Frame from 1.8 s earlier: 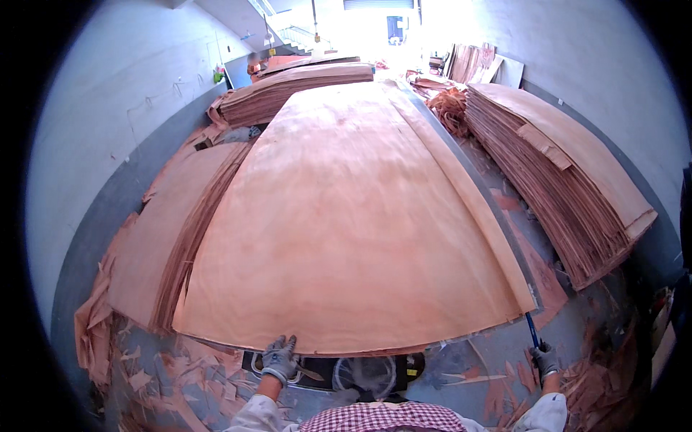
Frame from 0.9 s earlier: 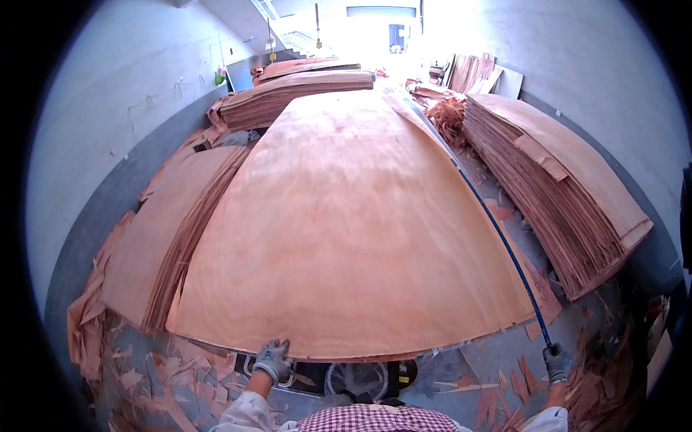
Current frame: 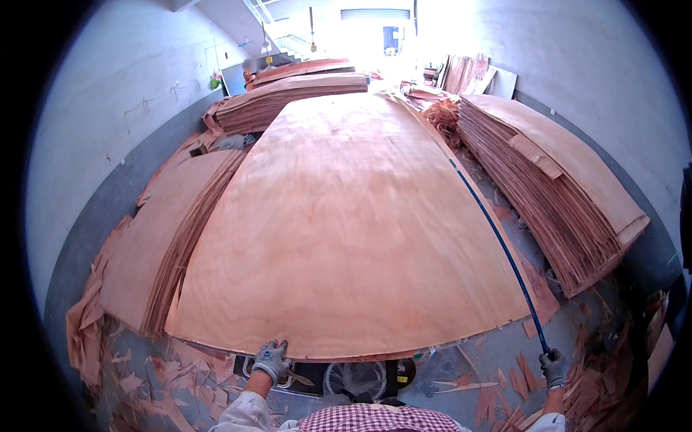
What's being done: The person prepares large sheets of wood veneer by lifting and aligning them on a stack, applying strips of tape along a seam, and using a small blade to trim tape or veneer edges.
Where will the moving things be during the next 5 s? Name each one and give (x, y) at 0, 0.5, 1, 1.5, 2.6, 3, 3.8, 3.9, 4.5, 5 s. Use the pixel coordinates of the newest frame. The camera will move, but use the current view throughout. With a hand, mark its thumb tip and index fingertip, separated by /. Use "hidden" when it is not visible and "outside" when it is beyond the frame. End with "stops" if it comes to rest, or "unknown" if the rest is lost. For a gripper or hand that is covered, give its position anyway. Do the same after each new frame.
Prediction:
large wood veneer sheet: (348, 216) (351, 217) (332, 213) (320, 216) (320, 216) (326, 209) (328, 202) (329, 203) stops
long blue and white pole: (484, 212) (472, 215) (409, 195) (390, 198) stops
small black blade: hidden hidden hidden (426, 340) (432, 347) (446, 320) (437, 316) stops
left hand: (288, 361)/(284, 342) (290, 361)/(285, 342) (291, 361)/(286, 343) (259, 329)/(259, 301) (320, 296)/(311, 281) (290, 324)/(273, 312) stops
right hand: (544, 357)/(546, 359) (526, 364)/(527, 366) (467, 350)/(468, 350) (419, 348)/(416, 344) (423, 359)/(421, 355) (445, 326)/(445, 319) (443, 320)/(446, 314) stops

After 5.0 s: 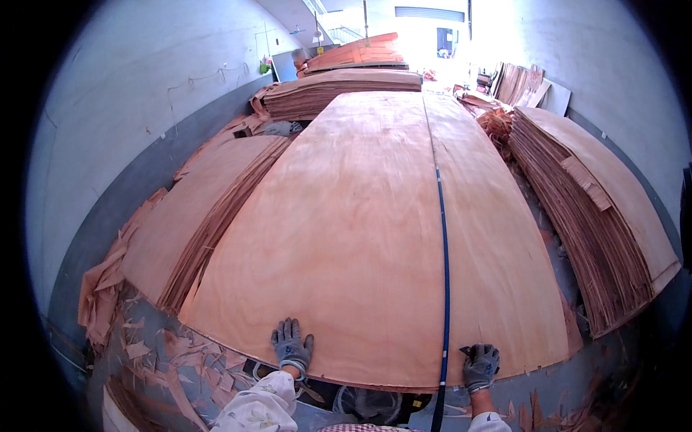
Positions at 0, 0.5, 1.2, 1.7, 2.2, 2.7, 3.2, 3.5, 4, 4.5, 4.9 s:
large wood veneer sheet: (378, 221) (380, 219) (402, 221) (413, 268) (404, 281) (333, 254) (269, 254) (269, 247) (254, 223) (287, 222) (276, 242)
small black blade: (466, 350) (466, 350) (469, 349) (515, 397) (463, 387) (469, 391) (307, 377) (246, 357) (248, 360) (242, 353) (217, 287)
white tape strip: hidden hidden hidden hidden hidden (463, 378) (303, 372) (243, 354) (233, 359) (232, 361) (217, 313)
right hand: (471, 357)/(476, 351) (474, 355)/(477, 350) (470, 352)/(474, 349) (501, 397)/(498, 395) (454, 392)/(456, 387) (469, 385)/(468, 382) (309, 379)/(306, 369) (246, 362)/(246, 354) (249, 360)/(247, 348) (241, 362)/(238, 347) (210, 300)/(216, 294)

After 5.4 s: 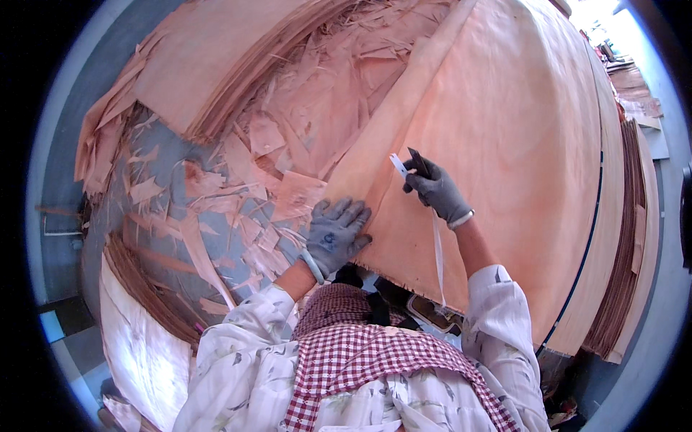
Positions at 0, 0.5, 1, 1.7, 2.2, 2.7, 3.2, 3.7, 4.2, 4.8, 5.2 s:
large wood veneer sheet: (503, 146) (505, 146) (506, 149) (501, 162) (514, 147) (544, 138) (568, 195) (584, 225) (517, 123) stops
small black blade: (417, 162) (408, 159) (414, 156) (396, 199) (394, 204) (372, 268) outside outside outside outside (568, 397)
white tape strip: (436, 232) (432, 226) (432, 225) (408, 252) (414, 259) (379, 292) (504, 424) outside outside outside (564, 397)
left hand: (367, 239)/(367, 212) (389, 204)/(388, 175) (391, 203)/(394, 171) (376, 194)/(387, 168) (368, 245)/(376, 218) (368, 239)/(379, 216) (341, 211)/(335, 204) (415, 216)/(409, 189) (532, 343)/(535, 338) (543, 338)/(556, 321) (530, 340)/(544, 321)
right hand: (412, 177)/(406, 170) (405, 173)/(402, 169) (407, 173)/(403, 169) (388, 214)/(384, 208) (378, 210)/(380, 198) (364, 281)/(366, 263) outside/(516, 431) outside outside outside (566, 398)/(568, 395)

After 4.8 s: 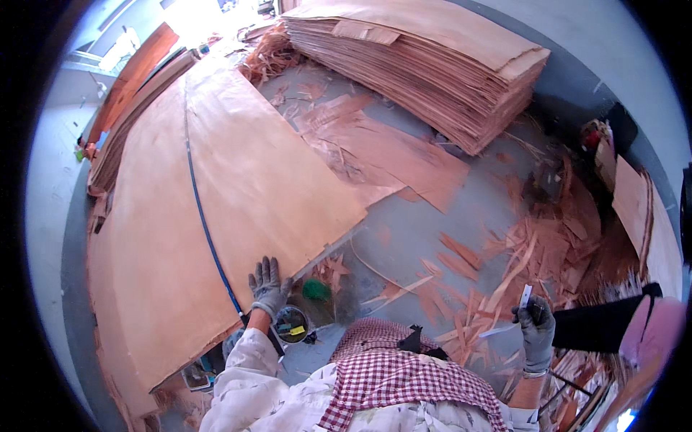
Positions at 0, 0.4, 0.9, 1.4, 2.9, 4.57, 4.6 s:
small black blade: (531, 310) (479, 210) (433, 131) (403, 75) (252, 48) (250, 38) (250, 37)
white tape strip: (510, 322) (469, 224) (429, 138) (413, 82) (261, 49) (255, 38) (254, 38)
left hand: (288, 283)/(271, 260) (284, 301)/(266, 277) (336, 197)/(332, 195) (377, 130)/(373, 126) (221, 110)/(213, 115) (223, 67)/(219, 70) (223, 67)/(218, 69)
right hand: (520, 311)/(525, 298) (478, 216)/(474, 209) (434, 132)/(431, 130) (403, 77)/(400, 76) (253, 48)/(250, 50) (251, 38)/(249, 39) (251, 37)/(249, 38)

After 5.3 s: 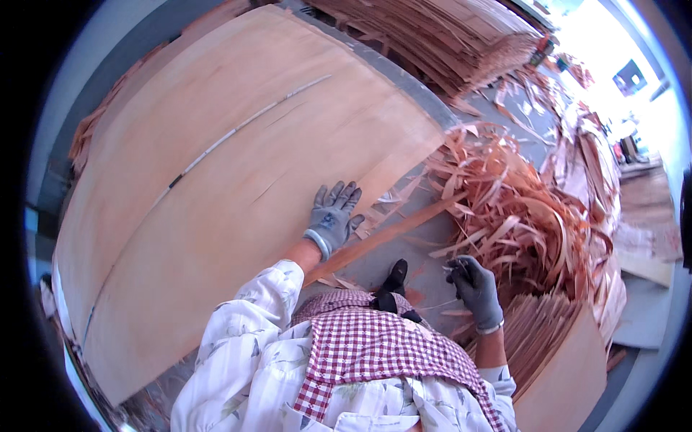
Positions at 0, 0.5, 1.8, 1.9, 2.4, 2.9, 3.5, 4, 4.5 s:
small black blade: (458, 270) (385, 160) (414, 145) (422, 154) (365, 104) (381, 123) (272, 166) (287, 197) (376, 128)
white tape strip: (446, 297) (374, 170) (415, 154) (418, 156) (400, 137) (410, 156) (313, 198) (312, 218) (365, 137)
left hand: (358, 218)/(356, 192) (358, 217)/(355, 192) (407, 165)/(409, 146) (407, 166)/(409, 146) (373, 154)/(368, 137) (366, 143)/(358, 124) (267, 216)/(251, 203) (280, 211)/(266, 191) (354, 163)/(346, 143)
right hand: (454, 273)/(453, 265) (387, 176)/(377, 163) (417, 157)/(422, 154) (421, 163)/(425, 162) (367, 116)/(361, 116) (381, 135)/(383, 140) (276, 179)/(268, 179) (291, 205)/(296, 210) (377, 140)/(379, 138)

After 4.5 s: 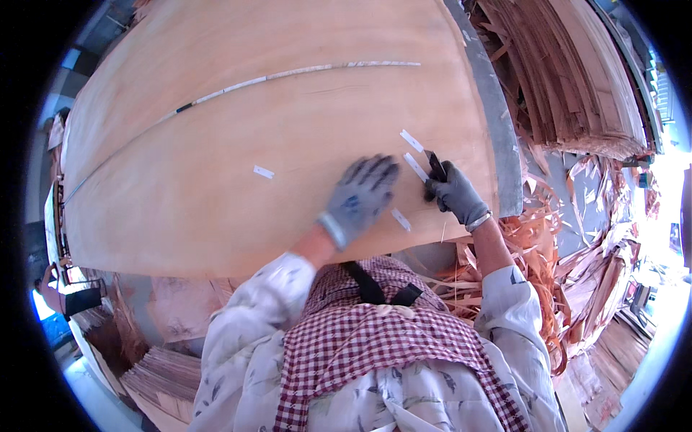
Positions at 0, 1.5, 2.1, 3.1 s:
small black blade: (435, 165) (269, 348) (150, 267) (139, 276)
left hand: (383, 197)/(388, 168) (261, 369)/(260, 366) (207, 345)/(207, 342) (207, 354)/(212, 353)
right hand: (427, 181)/(431, 178) (279, 363)/(275, 349) (164, 283)/(151, 268) (140, 278)/(140, 276)

